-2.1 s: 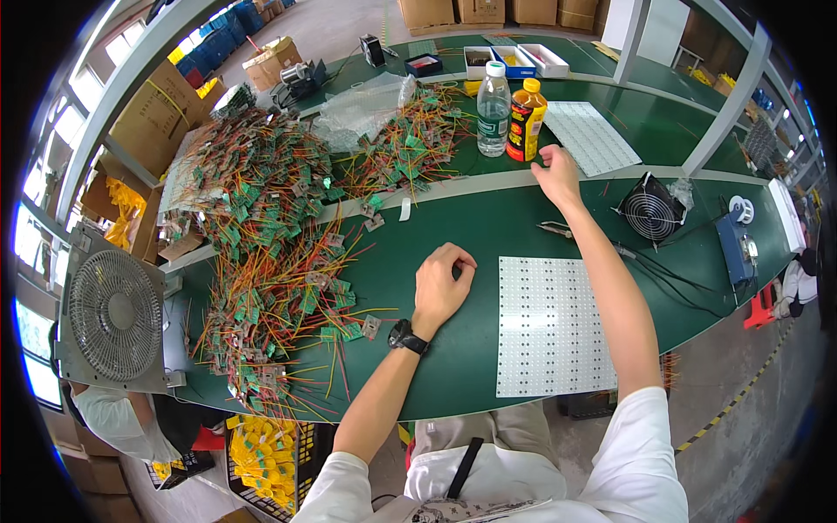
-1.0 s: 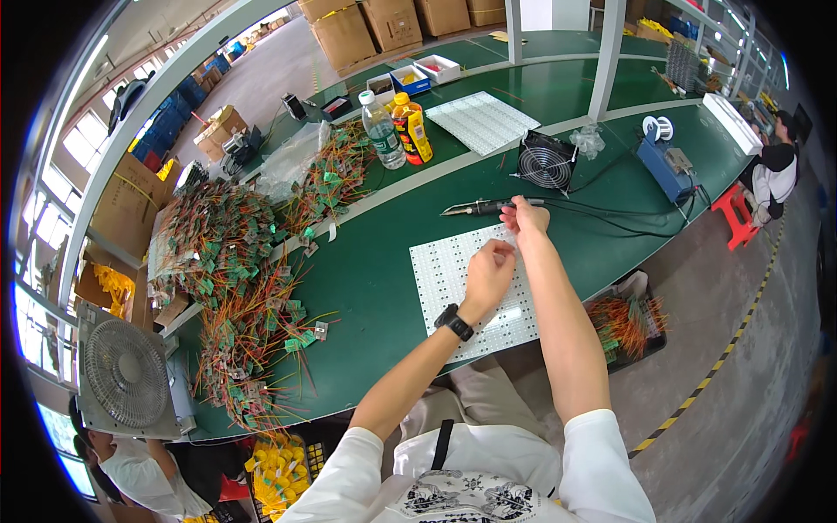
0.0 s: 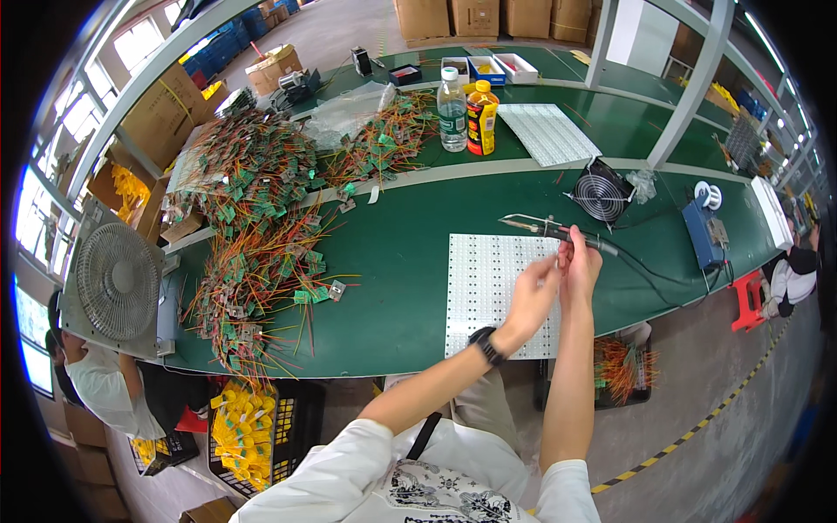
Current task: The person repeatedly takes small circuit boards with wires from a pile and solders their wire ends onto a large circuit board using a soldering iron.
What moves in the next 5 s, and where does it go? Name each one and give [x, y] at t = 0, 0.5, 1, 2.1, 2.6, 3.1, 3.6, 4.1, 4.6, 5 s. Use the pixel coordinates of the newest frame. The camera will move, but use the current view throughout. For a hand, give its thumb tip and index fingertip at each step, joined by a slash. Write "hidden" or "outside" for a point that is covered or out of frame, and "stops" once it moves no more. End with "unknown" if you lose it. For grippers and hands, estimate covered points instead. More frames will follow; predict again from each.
soldering iron: [558, 233] [560, 212] [558, 211] [553, 214] [561, 219] [572, 233] [589, 225] [578, 237] [579, 250] [576, 252]
small green circuit board with wires: hidden hidden hidden [327, 294] [423, 307] hidden hidden hidden hidden hidden
left hand: [559, 270]/[562, 266] [528, 348]/[530, 313] [369, 299]/[367, 297] [321, 282]/[324, 278] [429, 276]/[430, 276] [465, 241]/[468, 242] [471, 237]/[472, 236] [467, 254]/[465, 253] [474, 252]/[471, 250] [472, 252]/[473, 252]
right hand: [575, 228]/[565, 240] [557, 208]/[562, 210] [548, 209]/[550, 209] [545, 211]/[547, 211] [549, 214]/[553, 212] [552, 221]/[554, 219] [561, 213]/[562, 214] [549, 228]/[551, 225] [550, 237]/[549, 231] [549, 240]/[549, 234]

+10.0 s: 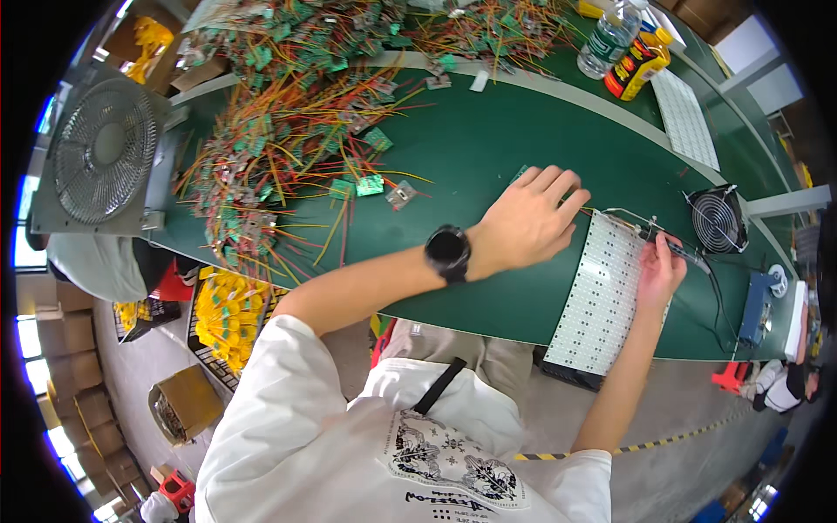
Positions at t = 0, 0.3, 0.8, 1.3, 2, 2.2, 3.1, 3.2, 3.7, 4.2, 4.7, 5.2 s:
soldering iron: [655, 237] [649, 232] [649, 231] [652, 232] [651, 233] [649, 231] [650, 234] [650, 235] [648, 237] [644, 234] [654, 239] [674, 237]
small green circuit board with wires: [400, 195] [400, 195] [368, 253] [386, 276] [416, 285] [430, 286] hidden hidden hidden hidden hidden hidden
left hand: [565, 221]/[573, 202] [406, 184]/[374, 184] [369, 237]/[359, 213] [387, 254]/[396, 246] [407, 266]/[415, 254] [427, 266]/[433, 255] [576, 211]/[589, 200] [578, 207]/[592, 195] [577, 202]/[582, 195] [562, 205]/[583, 202] [580, 219]/[581, 216] [575, 225]/[571, 220]
right hand: [663, 235]/[662, 229] [655, 230]/[655, 225] [657, 229]/[655, 226] [656, 230]/[653, 226] [657, 229]/[653, 226] [656, 229]/[652, 226] [652, 231]/[650, 230] [652, 232]/[652, 231] [652, 234]/[651, 233] [645, 230]/[644, 229] [655, 236]/[658, 233] [680, 238]/[678, 235]

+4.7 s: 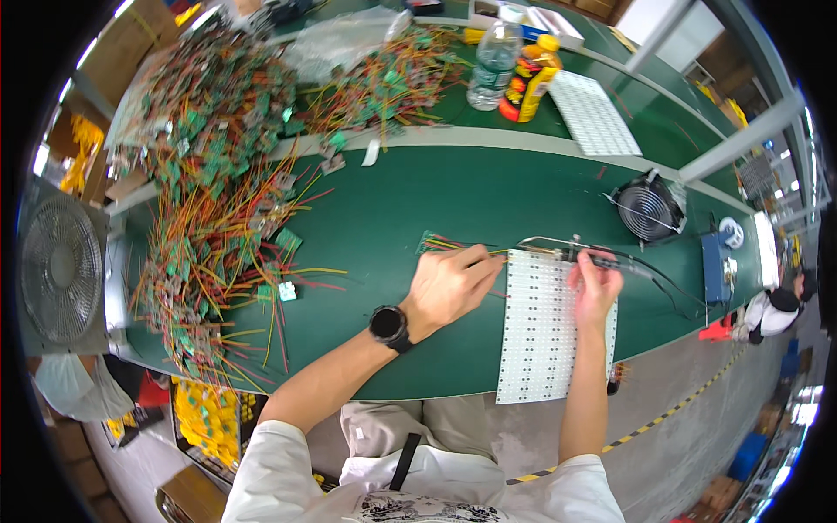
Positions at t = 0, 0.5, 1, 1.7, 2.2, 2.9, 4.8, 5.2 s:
soldering iron: [583, 258] [603, 249] [587, 264] [581, 268] stops
right hand: [584, 255]/[586, 250] [609, 249]/[607, 245] [590, 264]/[587, 256] stops

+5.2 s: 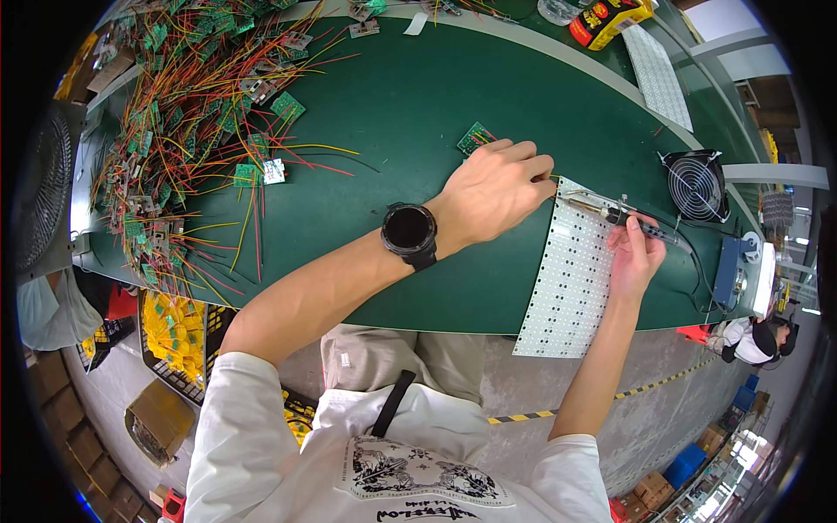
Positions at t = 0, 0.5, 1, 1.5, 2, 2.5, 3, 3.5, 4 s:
small green circuit board with wires: [273, 170] [273, 170] [282, 194] [292, 218] [325, 246] hidden hidden hidden hidden
left hand: [534, 198]/[536, 192] [539, 203]/[545, 188] [338, 174]/[311, 166] [296, 209]/[287, 202] [333, 207]/[334, 202] [540, 222]/[538, 215] [521, 206]/[522, 202] stops

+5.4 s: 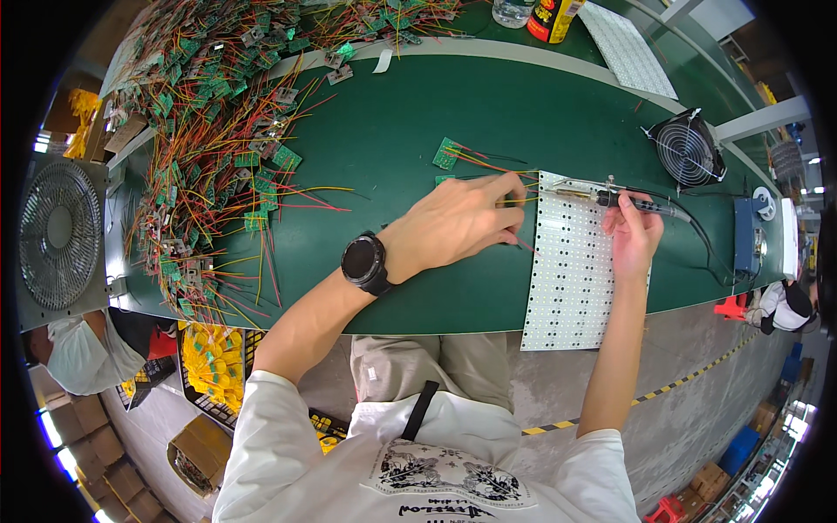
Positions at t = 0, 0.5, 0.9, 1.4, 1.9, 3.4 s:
soldering iron: [616, 200] [614, 203] [613, 205] [610, 205] [610, 205] [620, 217]
left hand: [512, 239]/[508, 225] [518, 217]/[517, 211] [511, 206]/[508, 204] [509, 206]/[507, 203] [511, 206]/[508, 204] [512, 212]/[512, 207]
right hand: [625, 197]/[621, 189] [621, 199]/[619, 193] [621, 200]/[618, 194] [618, 201]/[616, 196] [617, 201]/[615, 195] [628, 218]/[627, 208]

